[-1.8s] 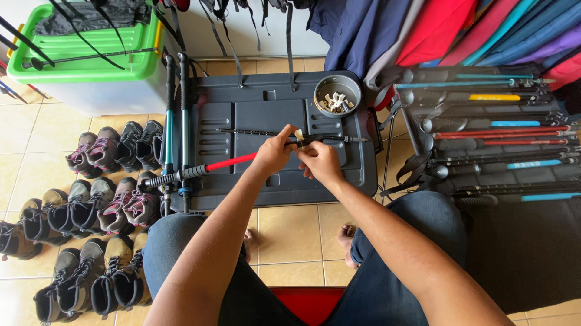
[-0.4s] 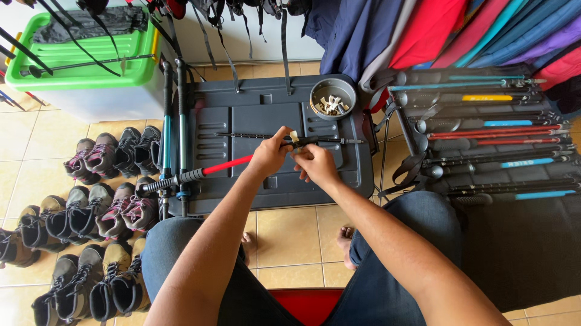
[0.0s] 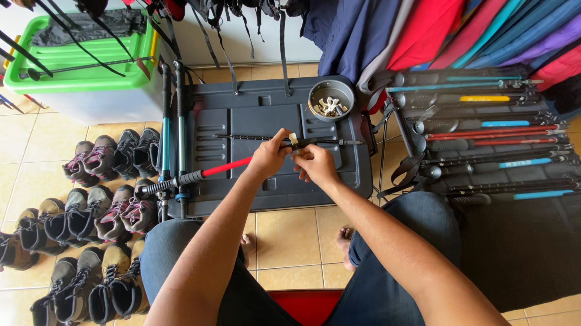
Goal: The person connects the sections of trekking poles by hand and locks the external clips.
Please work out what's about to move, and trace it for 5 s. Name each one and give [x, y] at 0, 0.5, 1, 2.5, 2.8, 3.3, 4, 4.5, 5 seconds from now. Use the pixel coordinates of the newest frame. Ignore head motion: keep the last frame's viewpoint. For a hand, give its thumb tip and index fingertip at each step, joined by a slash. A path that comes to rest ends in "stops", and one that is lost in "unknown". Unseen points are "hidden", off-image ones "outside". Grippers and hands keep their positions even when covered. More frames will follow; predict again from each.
black pole middle section with clip: [308, 141] [307, 141] [308, 140] [309, 146] [310, 145] [310, 146] [310, 145] [314, 154] [313, 149]
left hand: [290, 150]/[292, 135] [290, 150]/[292, 135] [288, 147]/[291, 133] [291, 152]/[293, 138] [291, 152]/[291, 137] [292, 153]/[292, 146] [293, 150]/[295, 144] [295, 162]/[294, 153] [297, 155]/[298, 145]
right hand: [293, 157]/[296, 158] [292, 156]/[295, 159] [295, 150]/[291, 153] [331, 109]/[333, 109] [290, 133]/[292, 132] [291, 134]/[292, 133] [297, 135]/[299, 137] [319, 150]/[327, 156] [315, 152]/[317, 149]

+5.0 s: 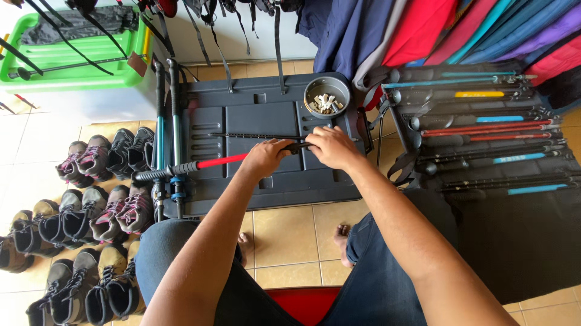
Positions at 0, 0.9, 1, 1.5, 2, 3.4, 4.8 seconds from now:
red trekking pole handle section: [212, 163] [199, 156] [200, 156] [202, 158] [203, 157] [202, 162] [210, 174]
black pole middle section with clip: [307, 145] [318, 146] [323, 147] [349, 139] [358, 142] [356, 138] [294, 137]
left hand: [291, 151]/[292, 142] [283, 153]/[285, 144] [283, 153]/[286, 144] [285, 151]/[288, 142] [287, 153]/[290, 144] [283, 153]/[287, 144] [289, 165]/[289, 159]
right hand: [309, 148]/[311, 145] [310, 152]/[310, 148] [313, 153]/[314, 147] [304, 153]/[305, 145] [298, 152]/[299, 150] [306, 138]/[315, 139] [271, 140]/[266, 133]

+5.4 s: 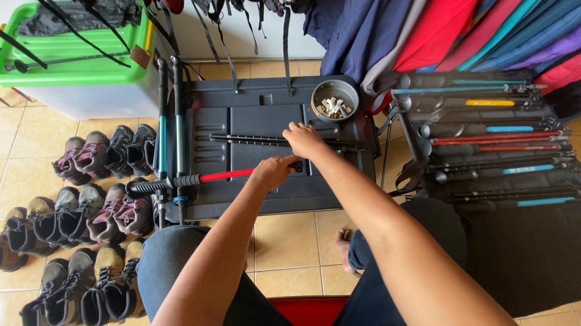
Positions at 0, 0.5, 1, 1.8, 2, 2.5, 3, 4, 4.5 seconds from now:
red trekking pole handle section: [214, 177] [231, 163] [282, 156] [291, 144] [290, 145] [298, 157] [378, 162] [537, 218] [536, 217]
thin black pole tip section: [282, 144] [282, 144] [282, 144] [290, 142] [291, 141] [296, 152] [363, 156] [523, 208] [520, 207]
black pole middle section with clip: [292, 140] [296, 142] [296, 142] [297, 140] [297, 140] [304, 149] [371, 153] [526, 205] [524, 204]
left hand: [294, 168]/[297, 157] [313, 167]/[312, 159] [273, 157]/[271, 152] [280, 151]/[281, 139] [278, 152]/[279, 139] [289, 160]/[287, 151] [342, 185]/[336, 167] [476, 234]/[476, 211] [467, 224]/[480, 203]
right hand: [295, 143]/[288, 137] [315, 171]/[315, 164] [360, 158]/[355, 151] [353, 152]/[353, 147] [354, 154]/[352, 144] [350, 154]/[344, 147] [414, 157]/[413, 145] [565, 209]/[556, 196] [574, 203]/[561, 197]

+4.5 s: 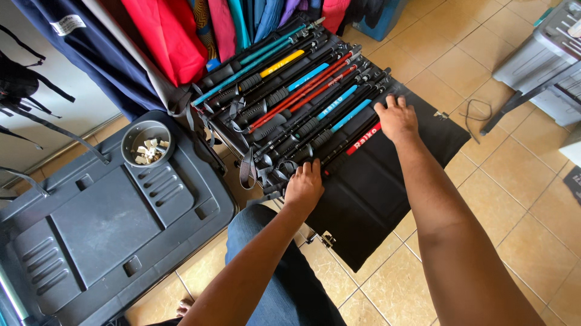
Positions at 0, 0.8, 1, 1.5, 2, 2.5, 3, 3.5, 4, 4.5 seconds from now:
pale blue trekking pole: [13, 299] [13, 299] [13, 299] [13, 299] [13, 299] [13, 299] [13, 299] [13, 299] [5, 282] [17, 254]
left hand: [317, 186]/[316, 162] [315, 191]/[325, 166] [316, 185]/[324, 163] [312, 191]/[313, 180] [310, 195]/[313, 178] [310, 193]/[313, 177] [281, 186]/[270, 170] [67, 296]/[52, 297] outside [49, 295]/[25, 297]
right hand: [386, 112]/[379, 110] [392, 111]/[400, 105] [390, 108]/[399, 102] [396, 105]/[412, 99] [394, 106]/[407, 105] [390, 109]/[402, 107] [280, 129]/[279, 122] [95, 266]/[93, 261] [36, 315]/[51, 309] [63, 258]/[64, 258]

